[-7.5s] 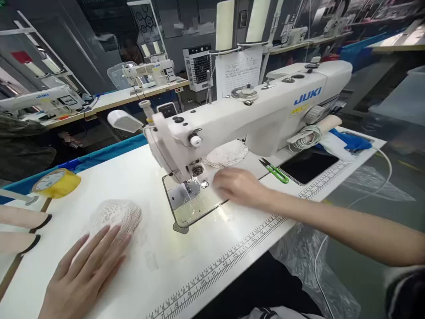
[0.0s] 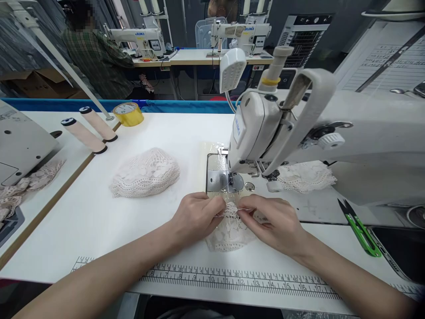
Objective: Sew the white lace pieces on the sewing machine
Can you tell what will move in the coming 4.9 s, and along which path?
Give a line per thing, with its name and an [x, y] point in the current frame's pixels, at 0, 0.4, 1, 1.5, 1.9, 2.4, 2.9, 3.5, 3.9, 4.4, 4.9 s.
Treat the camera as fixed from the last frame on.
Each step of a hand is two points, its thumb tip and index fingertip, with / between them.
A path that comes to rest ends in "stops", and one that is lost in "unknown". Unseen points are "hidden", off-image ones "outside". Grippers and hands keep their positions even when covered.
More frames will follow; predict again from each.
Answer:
white lace piece: [230, 229] [228, 230] [228, 233] [228, 237] [230, 238] [240, 259] [247, 227] [242, 220] [242, 217] [242, 215] [245, 208]
left hand: [218, 205]/[218, 217] [219, 207]/[220, 217] [226, 211]/[242, 205] [222, 212]/[240, 209] [223, 213]/[239, 209] [236, 233]/[225, 242] [231, 213]/[240, 203] [231, 209]/[238, 194] [233, 209]/[236, 192] [234, 208]/[237, 191] [233, 203]/[237, 190]
right hand: [242, 208]/[239, 210] [241, 212]/[235, 212] [240, 226]/[236, 227] [241, 229]/[237, 229] [241, 231]/[237, 231] [244, 222]/[242, 227] [237, 187]/[237, 188] [245, 194]/[240, 187] [246, 192]/[239, 183] [245, 190]/[239, 182] [251, 190]/[243, 186]

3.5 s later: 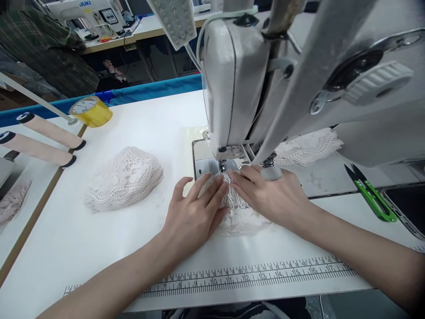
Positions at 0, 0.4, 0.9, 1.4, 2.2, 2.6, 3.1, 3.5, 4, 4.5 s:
white lace piece: [239, 211] [239, 208] [239, 205] [241, 198] [230, 178] [232, 179] [230, 188] [228, 186] [226, 178] [228, 178]
left hand: [225, 202]/[230, 183] [227, 201]/[228, 181] [228, 200]/[229, 180] [227, 195]/[229, 179] [216, 189]/[223, 187] [222, 187]/[212, 207] [221, 208]/[231, 196] [222, 202]/[230, 187] [219, 193]/[228, 178] [217, 179]/[217, 195]
right hand: [240, 180]/[233, 173] [240, 178]/[232, 169] [239, 176]/[231, 168] [245, 175]/[237, 172] [248, 181]/[234, 182] [247, 183]/[232, 185] [251, 189]/[237, 197] [248, 184]/[233, 188] [241, 181]/[233, 179] [237, 178]/[228, 178]

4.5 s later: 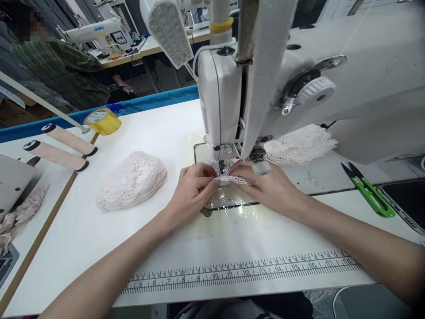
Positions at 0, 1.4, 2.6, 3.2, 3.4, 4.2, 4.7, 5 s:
white lace piece: [227, 177] [222, 169] [213, 160] [210, 154] [208, 150] [223, 193] [230, 196] [231, 195]
left hand: [217, 178]/[217, 194] [221, 194]/[226, 185] [221, 189]/[226, 176] [218, 185]/[222, 172] [213, 178]/[213, 164] [219, 187]/[221, 175] [228, 198]/[226, 177] [231, 199]/[227, 176]

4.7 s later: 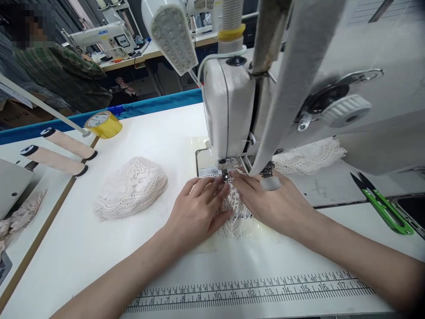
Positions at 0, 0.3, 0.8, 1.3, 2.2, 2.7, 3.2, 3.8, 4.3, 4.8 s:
white lace piece: [234, 207] [235, 206] [237, 205] [230, 203] [229, 197] [228, 192] [226, 188] [221, 184] [219, 179] [216, 171]
left hand: [231, 209]/[230, 187] [234, 210]/[230, 185] [236, 211]/[230, 186] [234, 234]/[229, 213] [221, 211]/[229, 198] [221, 204]/[229, 192] [230, 213]/[231, 197] [231, 213]/[229, 195] [229, 211]/[227, 191] [226, 203]/[223, 183]
right hand: [248, 189]/[233, 179] [250, 189]/[233, 177] [251, 187]/[233, 173] [246, 195]/[236, 197] [246, 199]/[236, 205] [244, 194]/[233, 197] [242, 194]/[231, 194] [241, 194]/[232, 193] [237, 194]/[236, 195] [235, 191]/[232, 187]

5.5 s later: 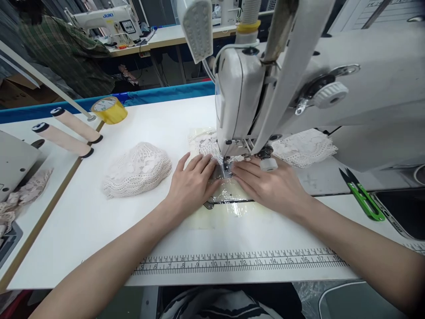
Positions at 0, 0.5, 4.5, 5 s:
white lace piece: [212, 152] [223, 212] hidden hidden
left hand: [221, 179]/[218, 162] [217, 190]/[209, 185] unknown
right hand: [240, 175]/[232, 169] [238, 193]/[230, 206] unknown

